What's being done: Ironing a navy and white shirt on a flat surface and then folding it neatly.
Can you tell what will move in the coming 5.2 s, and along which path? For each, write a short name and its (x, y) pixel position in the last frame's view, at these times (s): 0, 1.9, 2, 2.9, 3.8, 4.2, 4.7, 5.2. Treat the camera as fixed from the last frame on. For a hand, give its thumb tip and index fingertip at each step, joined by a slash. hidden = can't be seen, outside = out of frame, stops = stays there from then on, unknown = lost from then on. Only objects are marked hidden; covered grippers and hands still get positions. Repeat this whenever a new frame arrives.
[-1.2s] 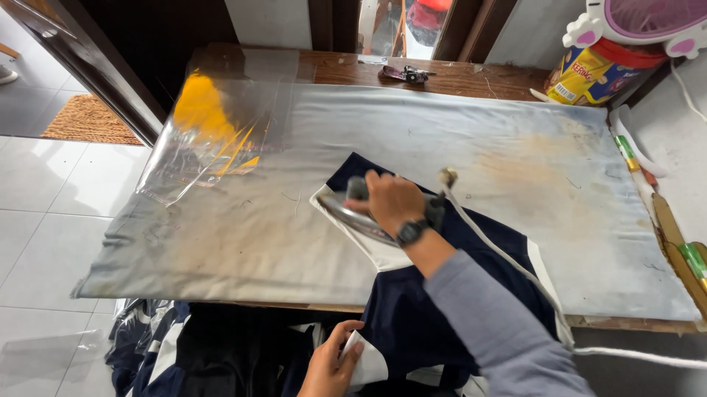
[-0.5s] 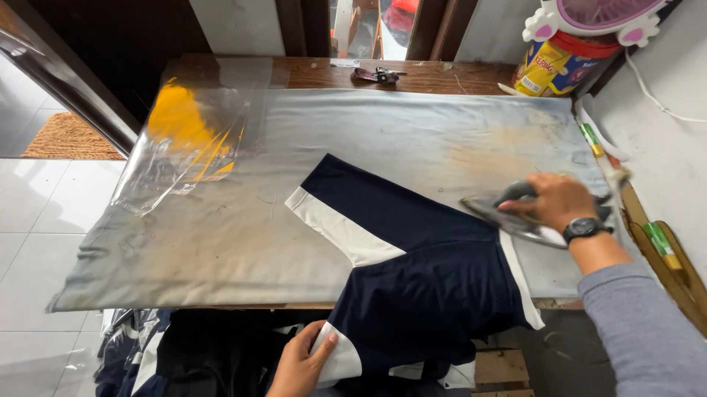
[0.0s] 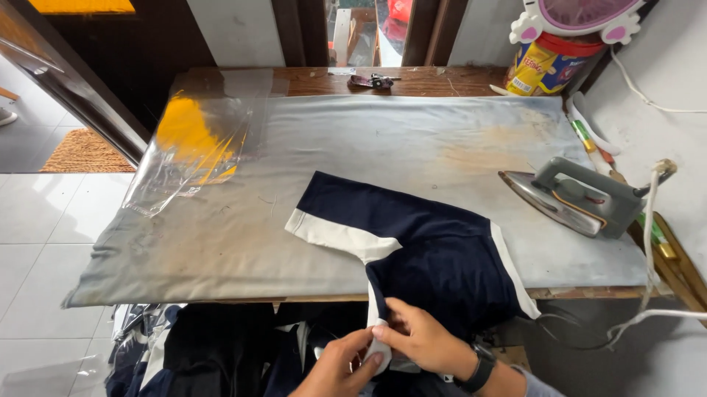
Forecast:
navy and white shirt: (414, 259) outside (432, 27) (348, 197) (346, 189) (346, 198) (352, 198) (357, 199)
loose white thread: hidden hidden hidden hidden (458, 233) (458, 233) (456, 249) (511, 315)
left hand: (382, 354)/(388, 347) (175, 84)/(136, 104) (176, 94)/(133, 117) (199, 223)/(194, 203) (199, 217)/(196, 220) (203, 259)/(194, 248) (206, 246)/(199, 250) (206, 246)/(201, 252)

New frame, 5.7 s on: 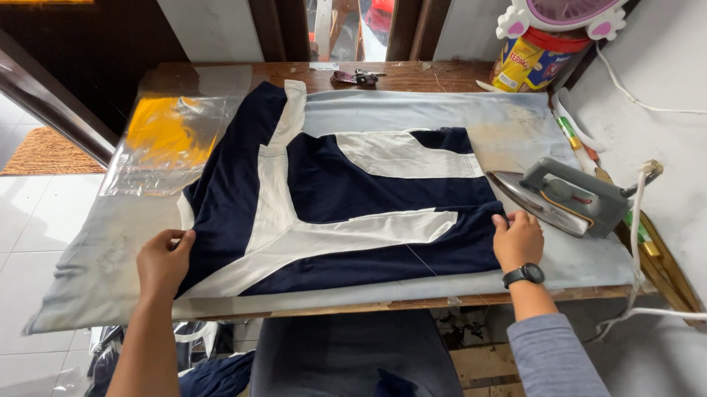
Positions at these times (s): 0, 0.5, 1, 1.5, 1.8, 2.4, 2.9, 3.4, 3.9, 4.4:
loose white thread: (422, 260) (422, 260) (422, 260) (422, 260) (412, 258) (417, 252) (418, 254) (409, 253) hidden hidden
left hand: (192, 234)/(185, 237) (179, 248)/(177, 259) (215, 246)/(202, 235) (348, 237)/(363, 227) (403, 273)/(411, 243) (405, 279)/(411, 237) stops
right hand: (496, 215)/(510, 219) (502, 216)/(513, 216) (488, 232)/(489, 219) (424, 253)/(429, 250) (419, 272)/(421, 279) (419, 259)/(423, 264) (417, 274)/(424, 278) (413, 266)/(416, 267) (401, 246)/(399, 241) (404, 264)/(391, 260)

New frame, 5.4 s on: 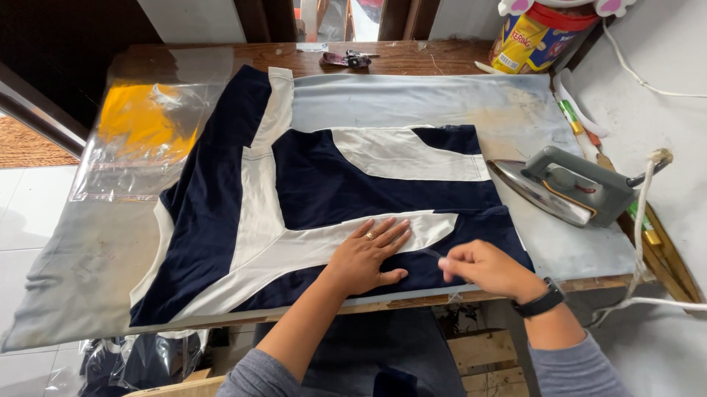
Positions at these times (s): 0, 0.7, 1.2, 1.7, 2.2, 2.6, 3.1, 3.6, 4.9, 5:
loose white thread: (429, 254) (420, 268) (412, 261) (403, 259) hidden hidden hidden hidden hidden hidden
left hand: (406, 276)/(411, 233) (407, 275)/(412, 234) (405, 275)/(410, 232) (405, 276)/(411, 233) (403, 276)/(411, 232) (406, 277)/(411, 234) (310, 258)/(303, 229) (207, 249)/(195, 261) (173, 279)/(159, 279) (172, 283)/(161, 282)
right hand: (444, 262)/(443, 276) (444, 273)/(442, 291) (415, 261)/(434, 268) (406, 261)/(433, 274) (413, 259)/(413, 267) (428, 248)/(428, 260) (407, 223)/(421, 246) (409, 214)/(412, 236) (544, 330)/(567, 319) (555, 330)/(565, 322)

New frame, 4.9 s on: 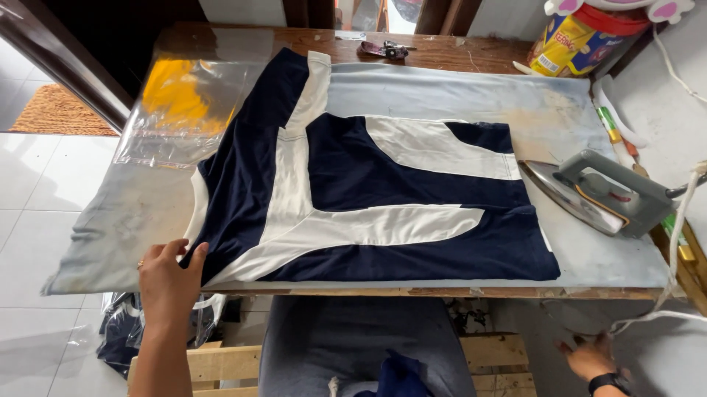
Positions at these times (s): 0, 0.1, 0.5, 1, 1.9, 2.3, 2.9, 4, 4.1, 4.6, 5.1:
navy and white shirt: (356, 191) (355, 190) (354, 189) (351, 191) (346, 197) stops
loose white thread: hidden hidden hidden hidden (500, 278) (500, 278) (500, 278) (500, 278) (500, 278) (500, 278) (506, 251)
left hand: (200, 246)/(187, 245) (199, 249)/(189, 248) (198, 257)/(184, 268) (198, 232)/(190, 245) (345, 250)/(349, 246) (349, 256)/(348, 254) (344, 256)/(342, 251) (345, 260)/(352, 240) (326, 264)/(332, 241) (316, 229)/(321, 211) (314, 226)/(330, 207)
right hand: (556, 337)/(580, 329) (568, 338)/(578, 332) (573, 350)/(586, 323) (514, 222)/(530, 234) (412, 228)/(419, 199) (381, 257)/(386, 255) (386, 250)/(390, 245) (373, 267)/(369, 239) (389, 271)/(391, 231) (478, 217)/(473, 204) (495, 207)/(499, 203)

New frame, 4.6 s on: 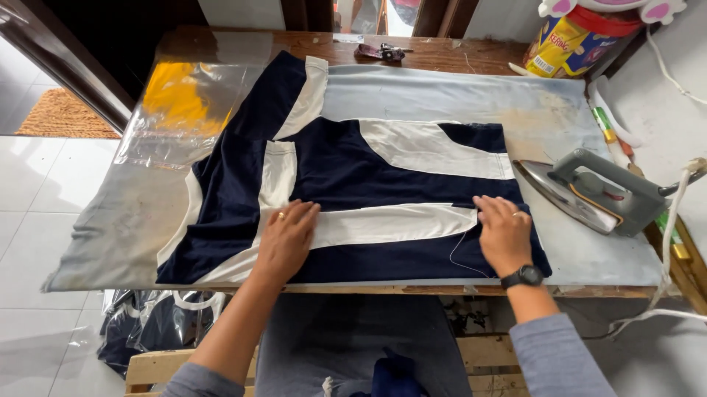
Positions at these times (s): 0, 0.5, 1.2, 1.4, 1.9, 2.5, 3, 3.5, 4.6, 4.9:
gray electric iron: (593, 193) (593, 193) (593, 193) (593, 193) (593, 193) (593, 193) (593, 193) (578, 188) (322, 242) (324, 248)
loose white thread: (455, 256) (472, 247) (421, 283) (404, 295) (360, 326) hidden hidden hidden hidden hidden
left hand: (316, 226)/(321, 209) (314, 224)/(330, 205) (357, 251)/(358, 222) (423, 287)/(423, 241) (314, 321)/(316, 315) (212, 289)/(230, 249) (308, 247)/(291, 209) (203, 254)/(181, 240) (182, 259)/(168, 261) (177, 254)/(164, 258)
right hand: (476, 216)/(471, 203) (492, 206)/(497, 201) (571, 378)/(596, 366) (577, 342)/(531, 308) (553, 315)/(531, 312) (400, 263)/(390, 247) (442, 237)/(458, 204) (574, 163)/(608, 156) (299, 255)/(319, 225) (303, 258)/(322, 227)

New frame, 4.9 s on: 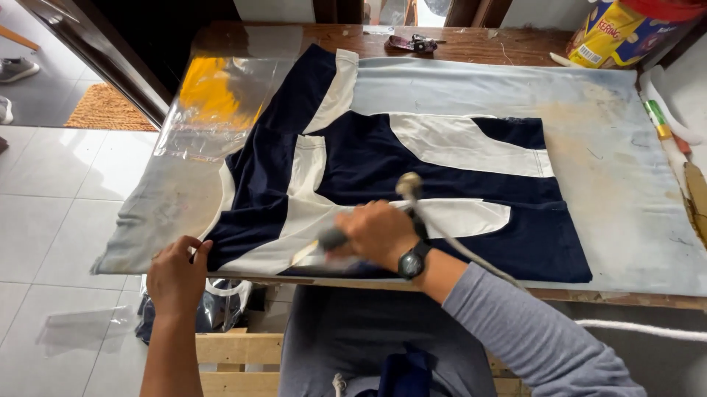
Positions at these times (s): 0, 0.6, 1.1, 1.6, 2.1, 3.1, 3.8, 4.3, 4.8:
gray electric iron: (353, 245) (531, 246) (646, 191) (649, 197) stops
navy and white shirt: (376, 187) (376, 189) (376, 189) (377, 189) (386, 207) (394, 211) (383, 209) stops
left hand: (211, 245)/(198, 248) (375, 254)/(385, 224) (360, 261)/(363, 225) (223, 252)/(198, 236) (237, 228)/(219, 211) (255, 157)/(252, 154) (244, 267)/(238, 262) (254, 248)/(246, 220) (259, 222)/(249, 205)
right hand: (331, 254)/(351, 223) (504, 250)/(535, 225) (617, 172)/(684, 157) (542, 224)/(577, 211) (524, 245)/(557, 211) (329, 161)/(333, 159) (342, 298)/(328, 290) (330, 258)/(327, 230) (398, 243)/(400, 208)

